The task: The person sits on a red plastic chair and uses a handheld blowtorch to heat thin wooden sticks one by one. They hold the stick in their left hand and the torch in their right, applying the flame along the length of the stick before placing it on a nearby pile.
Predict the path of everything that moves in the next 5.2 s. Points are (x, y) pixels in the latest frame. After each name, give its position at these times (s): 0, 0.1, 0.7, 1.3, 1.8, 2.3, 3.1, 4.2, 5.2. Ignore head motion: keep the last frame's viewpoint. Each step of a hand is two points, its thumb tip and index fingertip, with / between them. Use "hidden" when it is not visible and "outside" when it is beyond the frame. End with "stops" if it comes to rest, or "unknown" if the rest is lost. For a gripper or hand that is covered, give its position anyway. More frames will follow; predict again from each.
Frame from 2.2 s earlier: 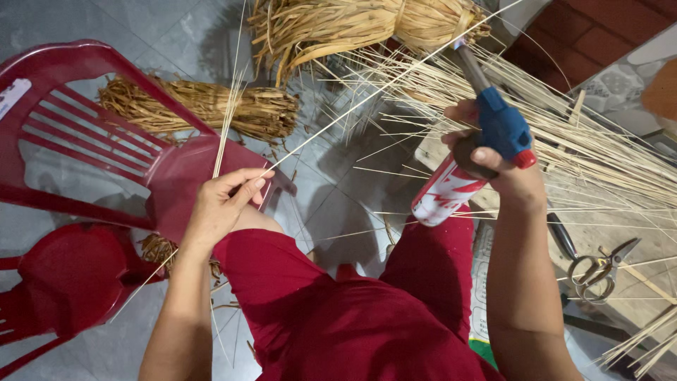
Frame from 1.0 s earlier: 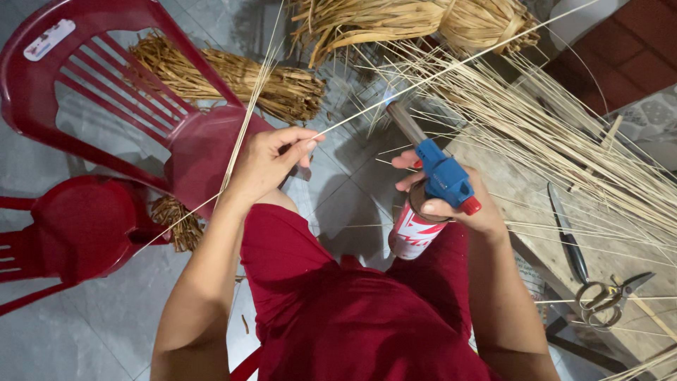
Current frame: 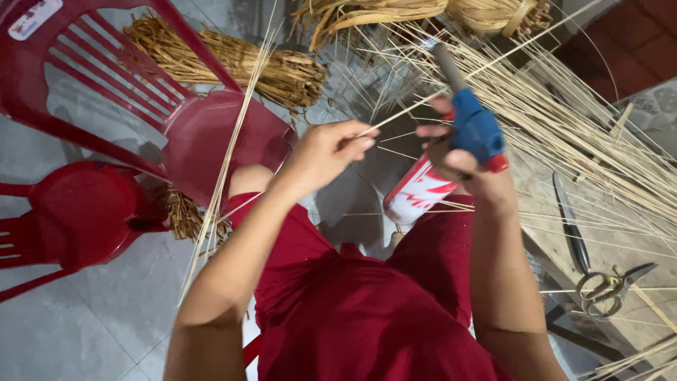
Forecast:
blue blowtorch on red-and-white gas can: (457, 148) (477, 141) (426, 160) (453, 180) (471, 163) (429, 180) (418, 163) (430, 171) (408, 176)
thin wooden stick: (407, 110) (395, 108) (434, 114) (339, 112) (343, 114) (352, 111) (386, 121) (348, 106) (367, 118)
left hand: (369, 143)/(374, 135) (339, 145)/(347, 137) (365, 149)/(369, 138) (303, 135)/(309, 128) (306, 135)/(311, 128) (331, 124)/(335, 118) (367, 136)/(368, 131) (302, 137)/(307, 132) (324, 147)/(327, 139)
right hand: (453, 159)/(450, 98) (477, 148)/(479, 84) (422, 172)/(417, 107) (454, 195)/(439, 138) (470, 171)/(451, 122) (430, 194)/(416, 139) (415, 173)/(404, 117) (426, 179)/(417, 132) (403, 188)/(390, 131)

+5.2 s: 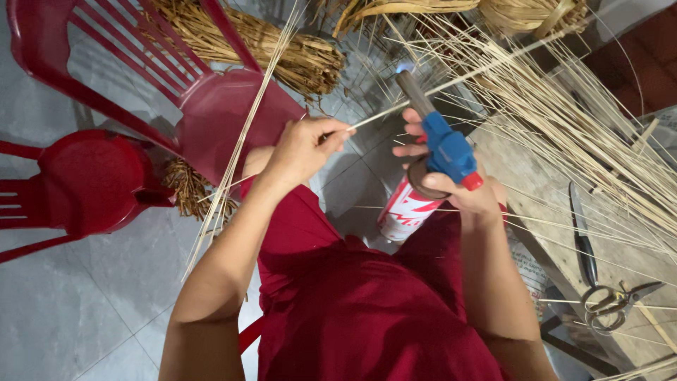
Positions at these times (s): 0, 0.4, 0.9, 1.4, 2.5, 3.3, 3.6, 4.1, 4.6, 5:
blue blowtorch on red-and-white gas can: (432, 171) (460, 140) (433, 185) (428, 189) (421, 196) (432, 181) (424, 162) (424, 199) (465, 196) (517, 182)
thin wooden stick: (394, 109) (412, 107) (422, 98) (384, 89) (408, 88) (419, 93) (453, 116) (440, 112) (435, 98) (440, 95)
left hand: (347, 135)/(350, 127) (314, 148)/(318, 138) (306, 128)/(315, 119) (313, 121)/(320, 114) (339, 121)/(339, 115) (363, 134)/(376, 122) (372, 150)/(378, 144) (351, 129)/(357, 129) (339, 131)/(346, 129) (327, 136)/(336, 133)
right hand: (426, 183)/(416, 124) (454, 154)/(459, 92) (423, 197)/(418, 141) (419, 200)/(413, 149) (412, 208)/(404, 163) (424, 192)/(419, 133) (414, 172)/(412, 117) (417, 218)/(405, 164) (464, 210)/(457, 153) (516, 187)/(510, 130)

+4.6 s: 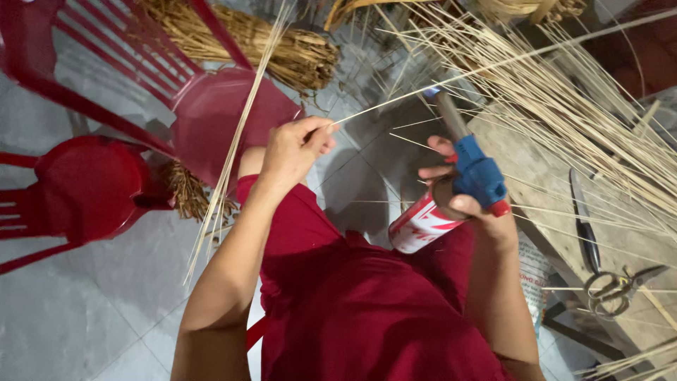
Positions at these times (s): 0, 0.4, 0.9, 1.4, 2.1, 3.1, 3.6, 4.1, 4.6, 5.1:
blue blowtorch on red-and-white gas can: (457, 188) (509, 171) (615, 243) (638, 259) (519, 177) (428, 189) (433, 196) (432, 205) (425, 187) (421, 177)
thin wooden stick: (423, 90) (429, 87) (391, 11) (528, 159) hidden hidden hidden hidden hidden hidden
thin wooden stick: hidden hidden hidden hidden hidden (244, 117) (167, 90) (260, 79) (373, 151) (382, 138)
left hand: (329, 129)/(335, 126) (317, 135)/(326, 131) (349, 100)/(360, 92) (454, 147)/(456, 149) (306, 97)/(305, 88) (227, 158)/(225, 156) (171, 128)/(176, 117) (251, 127)/(254, 114) (342, 175)/(351, 166) (284, 179)/(288, 169)
right hand: (456, 203)/(447, 145) (507, 177)/(500, 119) (609, 286)/(623, 179) (640, 306)/(636, 199) (511, 195)/(513, 131) (420, 199)/(414, 154) (426, 208)/(418, 158) (425, 232)/(414, 168) (426, 211)/(406, 136) (412, 198)/(404, 128)

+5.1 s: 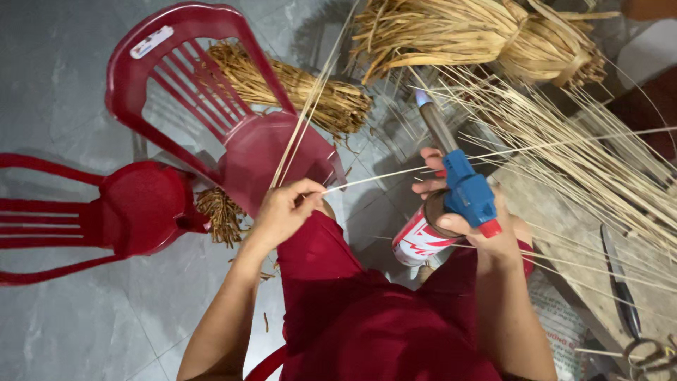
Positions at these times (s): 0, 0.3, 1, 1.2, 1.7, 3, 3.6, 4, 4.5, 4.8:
blue blowtorch on red-and-white gas can: (449, 206) (442, 209) (491, 208) (468, 206) (524, 222) (557, 200) (493, 227) (504, 221) (480, 231) (478, 231)
thin wooden stick: (413, 170) (473, 160) (485, 171) (494, 159) (405, 150) (409, 152) (401, 148) (399, 148) (405, 151) (409, 151)
left hand: (320, 199)/(325, 190) (382, 198)/(391, 176) (354, 194)/(366, 187) (393, 196)/(405, 179) (370, 170)/(377, 165) (357, 180)/(362, 174) (360, 171)/(367, 167) (362, 169)/(369, 164) (382, 165)/(390, 161) (390, 164)/(396, 159)
right hand: (440, 224)/(436, 163) (431, 227)/(427, 167) (486, 221)/(483, 162) (462, 222)/(457, 165) (520, 239)/(510, 177) (557, 207)/(559, 151) (488, 246)/(471, 194) (505, 237)/(496, 174) (479, 253)/(466, 195) (476, 253)/(460, 199)

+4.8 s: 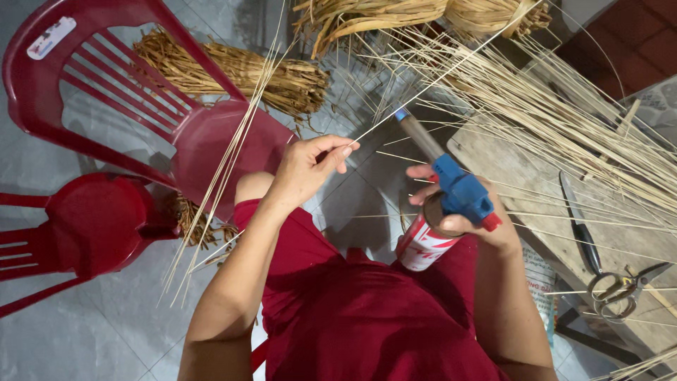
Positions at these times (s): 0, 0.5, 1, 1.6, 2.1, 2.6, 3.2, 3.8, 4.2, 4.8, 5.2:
blue blowtorch on red-and-white gas can: (446, 205) (438, 202) (446, 168) (466, 211) (462, 211) (457, 217) (456, 220) (460, 218) (450, 199) (460, 228) (464, 226)
thin wooden stick: (367, 132) (382, 133) (406, 144) (376, 138) (387, 140) (384, 141) (396, 140) (418, 134) (436, 156) (398, 156) (393, 150)
left hand: (349, 149)/(355, 143) (359, 151)/(369, 146) (366, 171)/(371, 166) (336, 162)/(341, 155) (338, 169)/(342, 161) (338, 171)/(343, 164) (354, 166)/(359, 159) (369, 161)/(374, 156) (390, 177)/(393, 170) (362, 169)/(364, 164) (361, 165)/(362, 160)
right hand: (445, 229)/(426, 175) (439, 222)/(420, 162) (446, 179)/(439, 118) (469, 227)/(457, 170) (462, 224)/(458, 167) (456, 234)/(457, 179) (456, 241)/(455, 183) (458, 235)/(449, 175) (450, 213)/(438, 151) (458, 247)/(441, 190) (466, 238)/(453, 188)

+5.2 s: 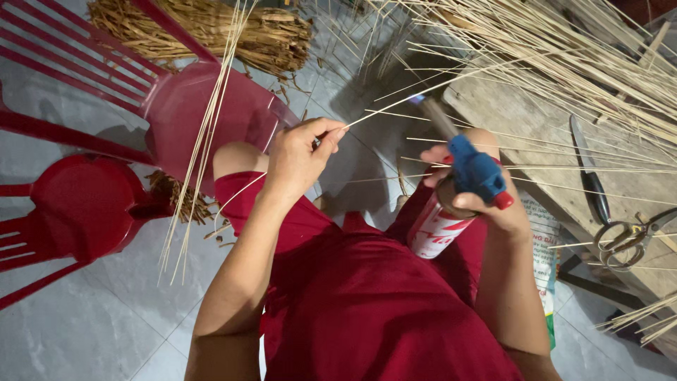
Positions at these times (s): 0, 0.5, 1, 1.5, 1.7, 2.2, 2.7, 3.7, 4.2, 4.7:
blue blowtorch on red-and-white gas can: (457, 188) (441, 198) (466, 182) (447, 165) (449, 164) (427, 200) (431, 196) (493, 158) (489, 170) (430, 205)
thin wooden stick: (376, 112) (374, 109) (381, 112) (398, 126) (375, 116) (371, 103) (368, 104) (395, 128) (362, 117) (326, 116)
left hand: (341, 132)/(343, 126) (341, 129)/(342, 124) (351, 132)/(354, 125) (350, 150)/(356, 140) (325, 142)/(329, 134) (330, 130)/(334, 124) (327, 133)/(331, 127) (339, 158)/(344, 144) (320, 136)/(324, 130) (313, 129)/(313, 124)
right hand: (459, 202)/(444, 149) (436, 219)/(412, 169) (464, 198)/(450, 140) (445, 183)/(435, 120) (448, 181)/(438, 117) (421, 228)/(400, 167) (429, 220)/(410, 164) (481, 188)/(493, 98) (485, 193)/(483, 124) (422, 230)/(401, 178)

